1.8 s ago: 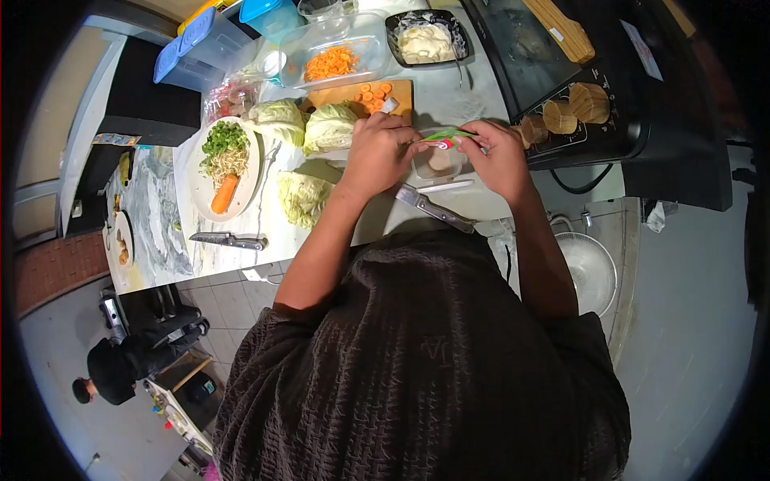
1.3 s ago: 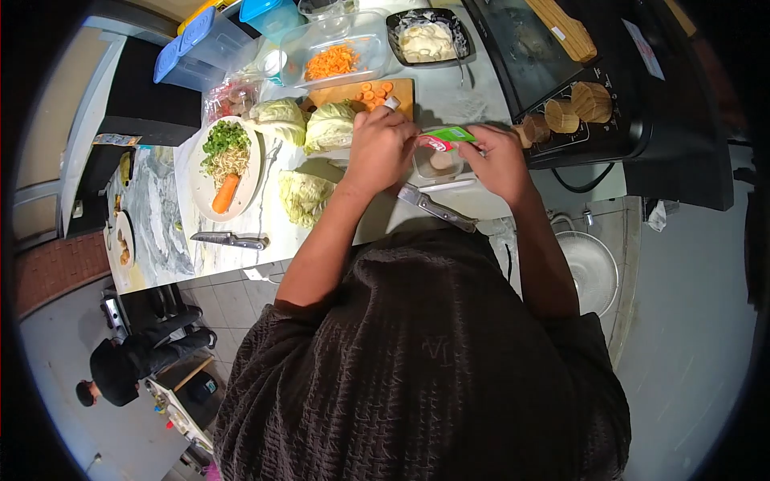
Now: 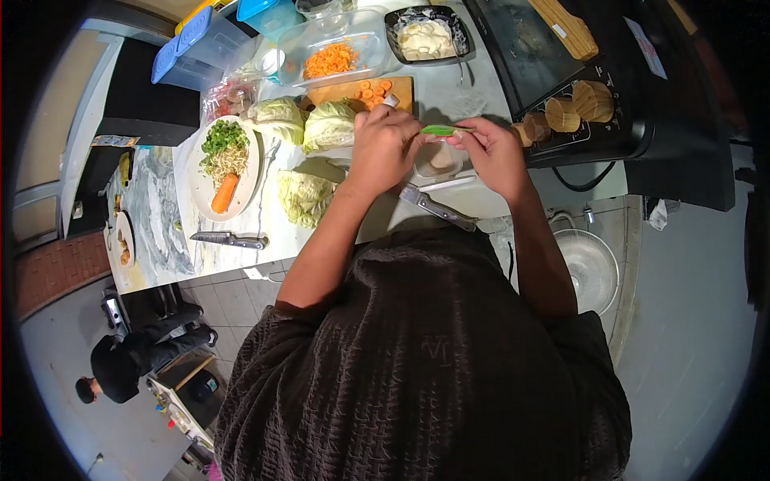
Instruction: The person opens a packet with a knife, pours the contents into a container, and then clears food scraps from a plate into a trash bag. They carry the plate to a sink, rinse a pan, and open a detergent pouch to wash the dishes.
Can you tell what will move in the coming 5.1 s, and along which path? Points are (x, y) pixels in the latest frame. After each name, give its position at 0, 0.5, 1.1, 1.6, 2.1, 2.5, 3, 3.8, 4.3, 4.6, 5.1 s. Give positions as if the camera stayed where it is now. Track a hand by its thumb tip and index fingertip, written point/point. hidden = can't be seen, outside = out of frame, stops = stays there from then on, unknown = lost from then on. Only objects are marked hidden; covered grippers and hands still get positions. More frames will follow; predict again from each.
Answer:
green and red seasoning packet: (442, 132) (440, 138) (446, 131) (444, 129) (439, 134) (448, 136) (442, 138) (449, 134) (454, 130) (456, 126) (474, 128)
small white plastic spoon: (389, 102) (389, 103) (390, 102) (390, 102) (389, 104) (388, 105) (389, 104) (387, 105) (389, 103) (393, 96) (419, 136)
left hand: (427, 142)/(420, 137) (425, 142)/(419, 135) (421, 141)/(418, 134) (423, 143)/(418, 139) (424, 147)/(420, 144) (423, 151)/(423, 147) (420, 143)/(419, 139) (374, 118)/(380, 101) (371, 122)/(362, 116) (373, 115)/(368, 110) (397, 142)/(391, 137)
right hand: (458, 134)/(454, 128) (458, 139)/(457, 133) (451, 143)/(457, 136) (458, 135)/(462, 127) (456, 144)/(458, 134) (463, 139)/(460, 130) (457, 140)/(456, 131) (463, 140)/(460, 133) (470, 137)/(467, 129) (472, 132)/(469, 126) (493, 135)/(488, 128)

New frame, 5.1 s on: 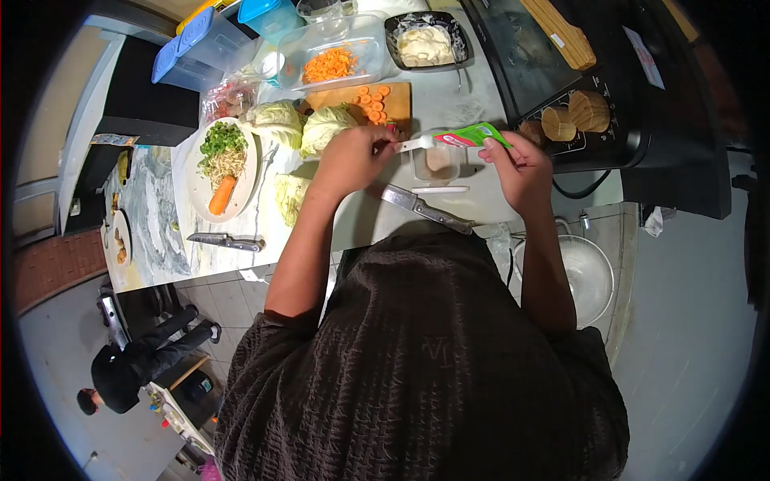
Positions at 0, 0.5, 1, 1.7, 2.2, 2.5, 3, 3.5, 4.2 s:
green and red seasoning packet: (470, 136) (475, 139) (476, 136) (482, 123) (472, 127) (474, 129) (471, 126) (444, 129) (443, 137)
small white plastic spoon: (416, 143) (429, 163) (429, 158) hidden hidden hidden hidden hidden hidden
small torn-off packet piece: (393, 130) hidden hidden hidden (398, 132) (397, 133) (398, 135) (405, 121) (437, 134)
left hand: (394, 149)/(388, 143) (415, 159)/(407, 153) (409, 139)/(399, 140) (414, 156)/(389, 152) (394, 133)/(388, 126) (391, 133)/(389, 121) (388, 134)/(387, 131) (403, 122)/(402, 124) (435, 132)/(430, 133)
right hand: (490, 144)/(485, 136) (492, 149)/(489, 139) (492, 145)/(489, 137) (500, 132)/(497, 125) (488, 136)/(486, 129) (492, 139)/(489, 131) (489, 134)/(486, 124) (466, 131)/(463, 127) (451, 141)/(449, 134)

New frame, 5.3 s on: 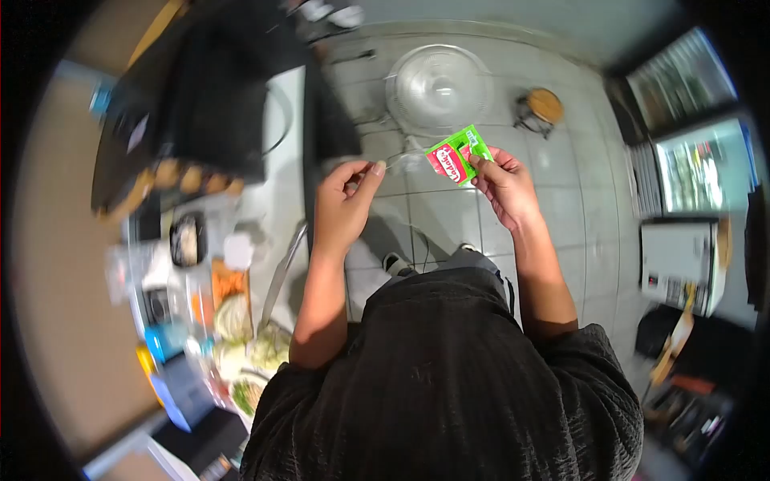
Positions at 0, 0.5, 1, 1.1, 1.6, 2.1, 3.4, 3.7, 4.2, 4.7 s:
green and red seasoning packet: (458, 155) (660, 299) (654, 376) (655, 377) (650, 403) (650, 431) (638, 478) outside outside hidden
small torn-off packet piece: (467, 153) (662, 302) (654, 380) (654, 381) hidden hidden hidden hidden hidden hidden
left hand: (380, 168)/(377, 171) (659, 267)/(654, 264) (687, 322)/(679, 319) (691, 327)/(683, 323) (683, 371)/(679, 366) (678, 405)/(676, 401) (655, 462)/(655, 461) (654, 468)/(654, 467) (651, 470)/(651, 469) (658, 465)/(658, 464)
right hand: (475, 161)/(470, 153) (663, 307)/(660, 304) (654, 381)/(652, 382) (655, 381)/(652, 381) (650, 405)/(647, 406) (650, 433)/(647, 433) (637, 480)/(636, 480) outside outside outside

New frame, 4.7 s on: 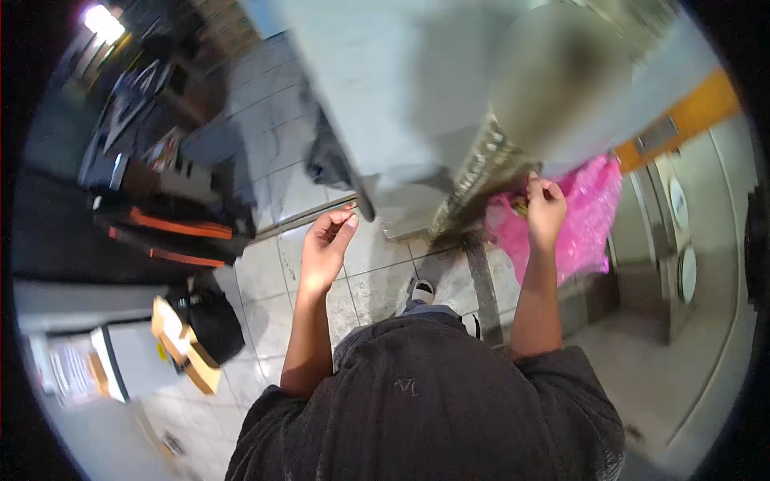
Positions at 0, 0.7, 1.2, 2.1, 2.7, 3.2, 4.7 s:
left hand: (354, 221)/(353, 216) (194, 444)/(201, 439) (195, 475)/(198, 471) outside outside outside outside
right hand: (534, 176)/(532, 187) (188, 330)/(191, 330) (139, 386)/(145, 385) (110, 478)/(113, 473) outside outside outside

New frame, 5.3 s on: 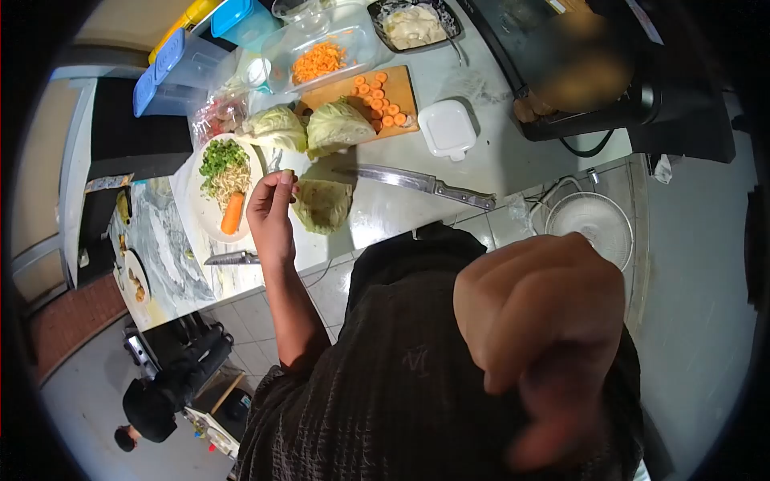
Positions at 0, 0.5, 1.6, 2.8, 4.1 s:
small clear container with white hinged lid: (446, 127) (450, 127) (578, 380) outside outside
left hand: (288, 178)/(291, 176) (248, 154)/(254, 152) (549, 291)/(550, 280) outside outside
right hand: outside/(508, 390) (456, 159)/(469, 161) (567, 397)/(553, 394) outside outside

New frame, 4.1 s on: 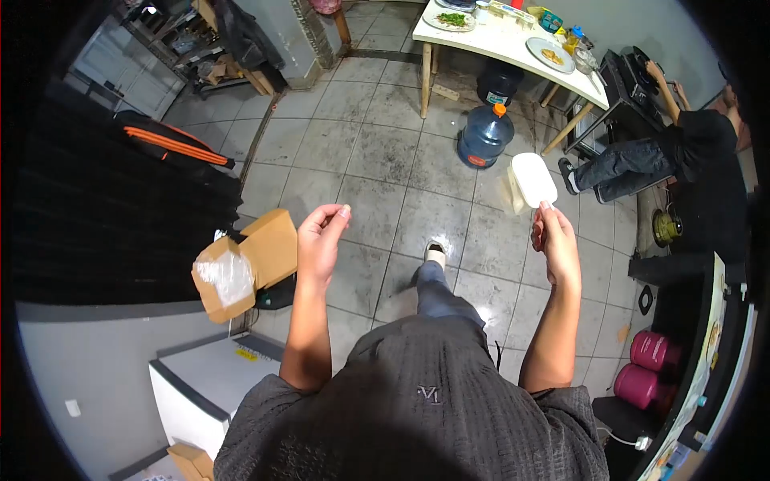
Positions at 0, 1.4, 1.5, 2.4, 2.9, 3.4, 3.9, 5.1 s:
small clear container with white hinged lid: (531, 182) (495, 7) (495, 8) (481, 2) stops
white plate with chopped green scraps: (450, 19) (450, 19) (450, 19) (450, 19) (450, 19) (443, 18) (443, 24) outside
left hand: (344, 211)/(348, 210) outside outside outside outside (419, 12)/(414, 17) (417, 20)/(414, 23) outside/(338, 0)
right hand: (544, 203)/(537, 220) (494, 12)/(493, 21) (495, 14)/(494, 22) (489, 11)/(485, 16) (490, 17)/(487, 22) (468, 24)/(470, 27) (468, 28)/(470, 31) outside

